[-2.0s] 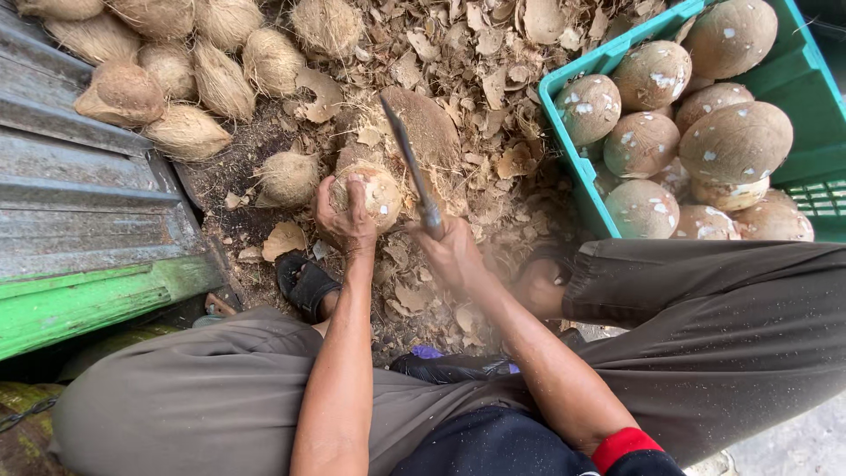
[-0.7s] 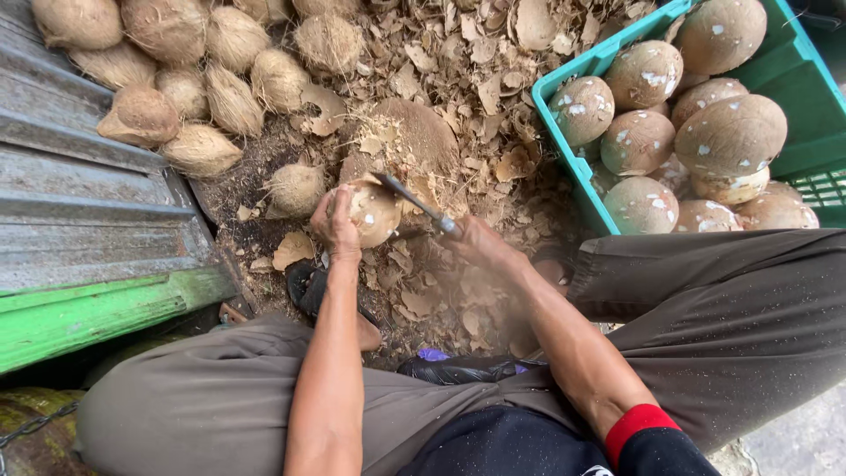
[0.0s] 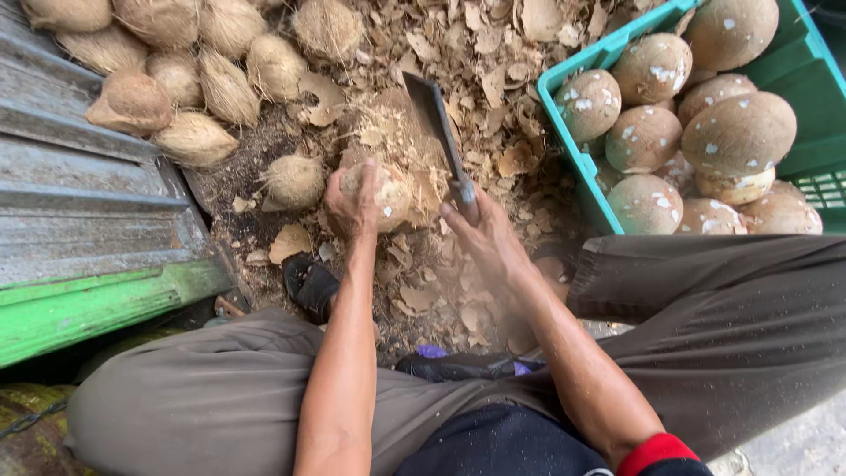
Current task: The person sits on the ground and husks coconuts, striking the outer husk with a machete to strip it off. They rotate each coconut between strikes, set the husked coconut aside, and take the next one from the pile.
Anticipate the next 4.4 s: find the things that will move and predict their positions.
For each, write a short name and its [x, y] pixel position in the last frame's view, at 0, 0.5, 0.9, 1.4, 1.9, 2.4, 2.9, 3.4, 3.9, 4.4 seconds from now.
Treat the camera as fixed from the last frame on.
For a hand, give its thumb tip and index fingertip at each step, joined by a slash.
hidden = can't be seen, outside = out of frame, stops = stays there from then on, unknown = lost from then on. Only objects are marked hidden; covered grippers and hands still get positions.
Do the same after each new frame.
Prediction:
machete: [443, 139] [449, 146] [444, 159] [412, 176] [405, 193] [406, 186] [424, 174] [424, 185] [406, 197] [406, 181]
left hand: [362, 159]/[344, 164] [350, 163]/[354, 173] [351, 165]/[358, 175] [356, 168]/[356, 174] [344, 177]/[350, 185] [345, 179]/[338, 175] [367, 173]/[352, 172] [350, 188]/[345, 179] [346, 177]/[345, 180] [345, 180]/[348, 181]
right hand: [444, 210]/[448, 209] [432, 214]/[447, 239] [427, 216]/[431, 242] [414, 228]/[426, 251] [418, 241]/[432, 258] [417, 243]/[427, 261] [429, 228]/[426, 236] [424, 228]/[431, 246] [420, 243]/[421, 261] [414, 237]/[428, 249]

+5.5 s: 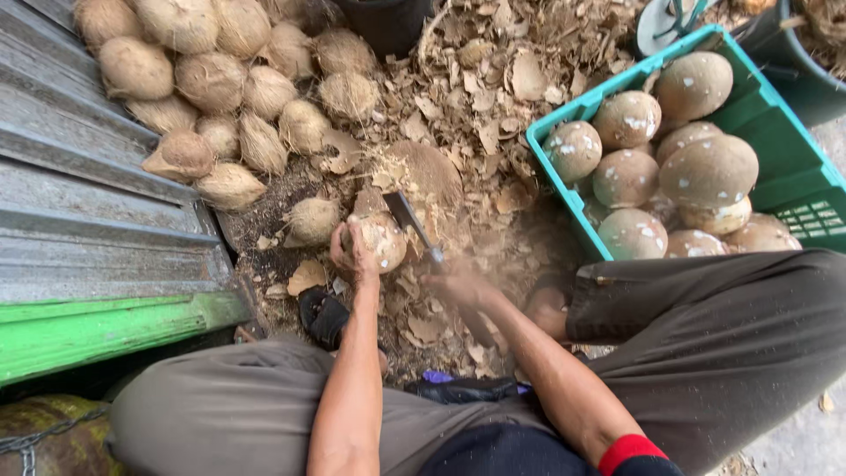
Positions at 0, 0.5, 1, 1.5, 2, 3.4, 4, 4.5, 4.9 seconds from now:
machete: [414, 225] [423, 225] [428, 222] [413, 223] [404, 227] [417, 235] [416, 221] [423, 229] [429, 197]
left hand: [351, 222]/[346, 217] [365, 233]/[357, 223] [370, 234]/[360, 224] [335, 228]/[345, 227] [359, 222]/[334, 225] [372, 240]/[349, 234] [381, 224]/[353, 221] [374, 235]/[350, 226] [372, 234]/[351, 224]
right hand: [425, 279]/[434, 285] [425, 270]/[436, 293] [424, 267]/[433, 280] [423, 274]/[424, 286] [420, 280]/[423, 291] [439, 287]/[435, 291] [430, 278]/[429, 286] [427, 265]/[433, 286] [427, 258]/[443, 281]

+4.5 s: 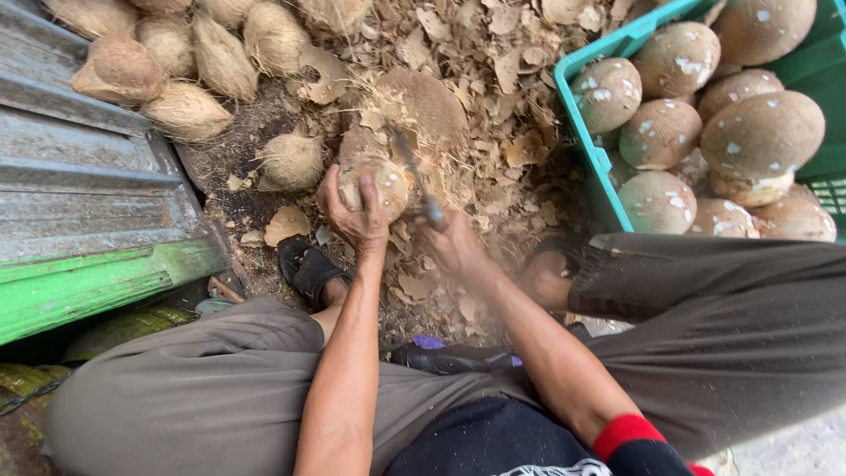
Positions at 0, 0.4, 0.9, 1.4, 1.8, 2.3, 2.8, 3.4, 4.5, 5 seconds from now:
partly shelled coconut: [373, 190] [369, 188] [368, 190] [368, 192] [370, 191] [355, 185] [346, 184] [351, 192] [362, 182] [371, 177]
machete: [418, 176] [426, 139] [408, 159] [400, 176] [412, 185] [430, 133] [456, 144] [370, 193] [425, 166] [418, 147]
left hand: [361, 179]/[333, 168] [359, 179]/[334, 165] [360, 183]/[338, 166] [359, 184]/[336, 164] [362, 182]/[338, 163] [327, 175]/[328, 164] [341, 158]/[300, 158] [323, 171]/[324, 180] [329, 153]/[342, 155] [341, 150]/[351, 153]
right hand: [420, 218]/[426, 240] [421, 210]/[437, 235] [420, 228]/[414, 233] [416, 239]/[427, 250] [410, 224]/[418, 228] [419, 211]/[433, 235] [448, 198]/[459, 213] [403, 235]/[409, 246] [438, 220]/[445, 229] [428, 216]/[422, 227]

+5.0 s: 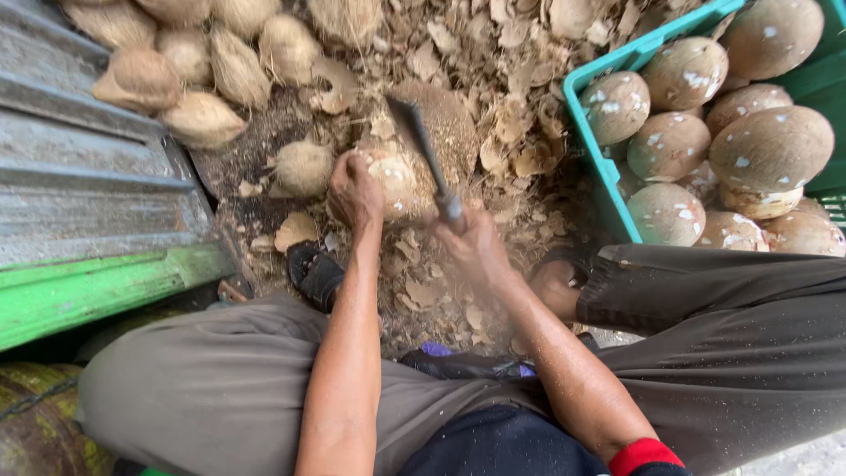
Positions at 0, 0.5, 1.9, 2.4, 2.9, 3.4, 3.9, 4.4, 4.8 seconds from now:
partly shelled coconut: [379, 184] [381, 188] [373, 200] [375, 197] [366, 200] [368, 199] [369, 200] [364, 198] [362, 197]
machete: [427, 156] [448, 148] [428, 168] [410, 174] [416, 182] [426, 142] [431, 147] [418, 169] [401, 189]
left hand: [350, 157]/[360, 160] [356, 156]/[361, 156] [355, 168]/[349, 151] [345, 165]/[350, 171] [348, 167]/[355, 171] [353, 162]/[344, 150] [341, 166]/[335, 171] [327, 171]/[336, 184] [332, 173]/[338, 191]
right hand: [436, 224]/[429, 235] [428, 214]/[436, 237] [431, 226]/[445, 244] [414, 223]/[422, 244] [428, 234]/[424, 244] [421, 216]/[421, 231] [424, 222]/[425, 237] [421, 220]/[430, 249] [414, 244]/[428, 243]

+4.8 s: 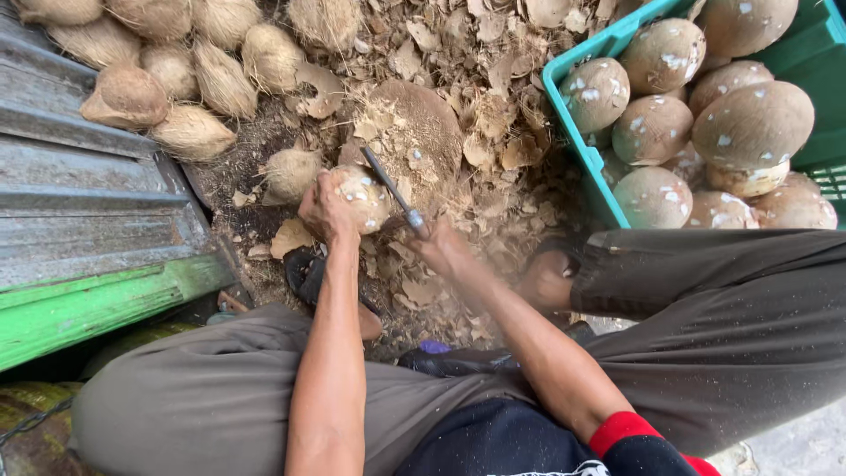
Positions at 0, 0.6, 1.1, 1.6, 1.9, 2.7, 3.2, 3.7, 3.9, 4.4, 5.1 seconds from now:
machete: [393, 189] [390, 193] [427, 152] [404, 191] [422, 172] [403, 186] [400, 190] [416, 186] [423, 167] [422, 185] [404, 188]
left hand: [325, 178]/[332, 196] [337, 164]/[323, 177] [353, 166]/[332, 167] [346, 172]/[343, 178] [340, 172]/[300, 179] [361, 173]/[336, 179] [344, 174]/[331, 172] [365, 178]/[339, 174] [366, 177]/[334, 175] [337, 179]/[304, 189] [334, 165]/[325, 168]
right hand: [409, 243]/[423, 242] [399, 239]/[398, 243] [413, 217]/[426, 228] [414, 240]/[411, 249] [418, 225]/[427, 232] [428, 232]/[432, 247] [424, 233]/[437, 243] [426, 240]/[421, 246] [433, 228]/[442, 238] [437, 237]/[447, 243] [423, 226]/[417, 219]

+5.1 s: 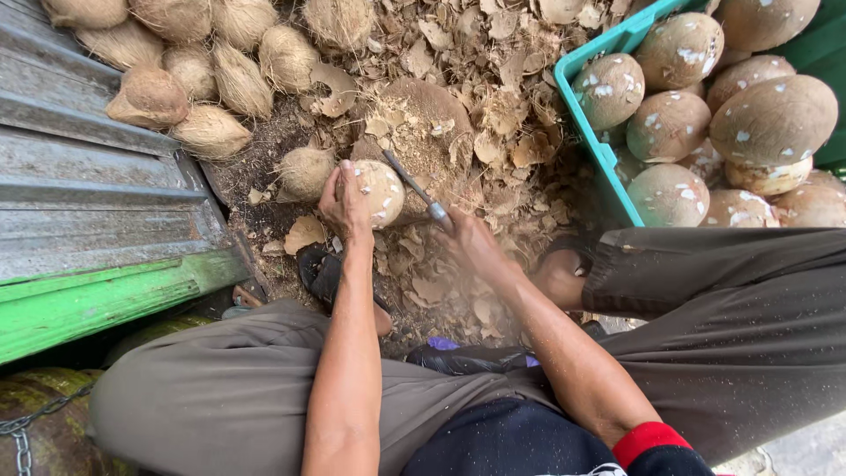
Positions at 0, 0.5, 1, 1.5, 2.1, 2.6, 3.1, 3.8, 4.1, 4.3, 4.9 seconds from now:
machete: [415, 186] [423, 175] [427, 151] [430, 150] [405, 175] [403, 171] [412, 180] [418, 173] [420, 180] [422, 151] [437, 164]
left hand: [347, 164]/[339, 167] [364, 166]/[359, 163] [365, 168]/[363, 166] [353, 169]/[358, 174] [357, 170]/[362, 171] [358, 169]/[362, 169] [345, 168]/[358, 176] [355, 178]/[352, 177] [352, 173]/[352, 178] [354, 177]/[353, 182] [357, 164]/[359, 179]
right hand: [434, 224]/[428, 217] [429, 228]/[448, 241] [431, 216]/[442, 230] [434, 213]/[433, 224] [423, 225]/[430, 246] [421, 221]/[427, 236] [435, 233]/[439, 230] [422, 223]/[439, 243] [438, 232]/[436, 239] [427, 213]/[424, 222] [445, 217]/[458, 229]

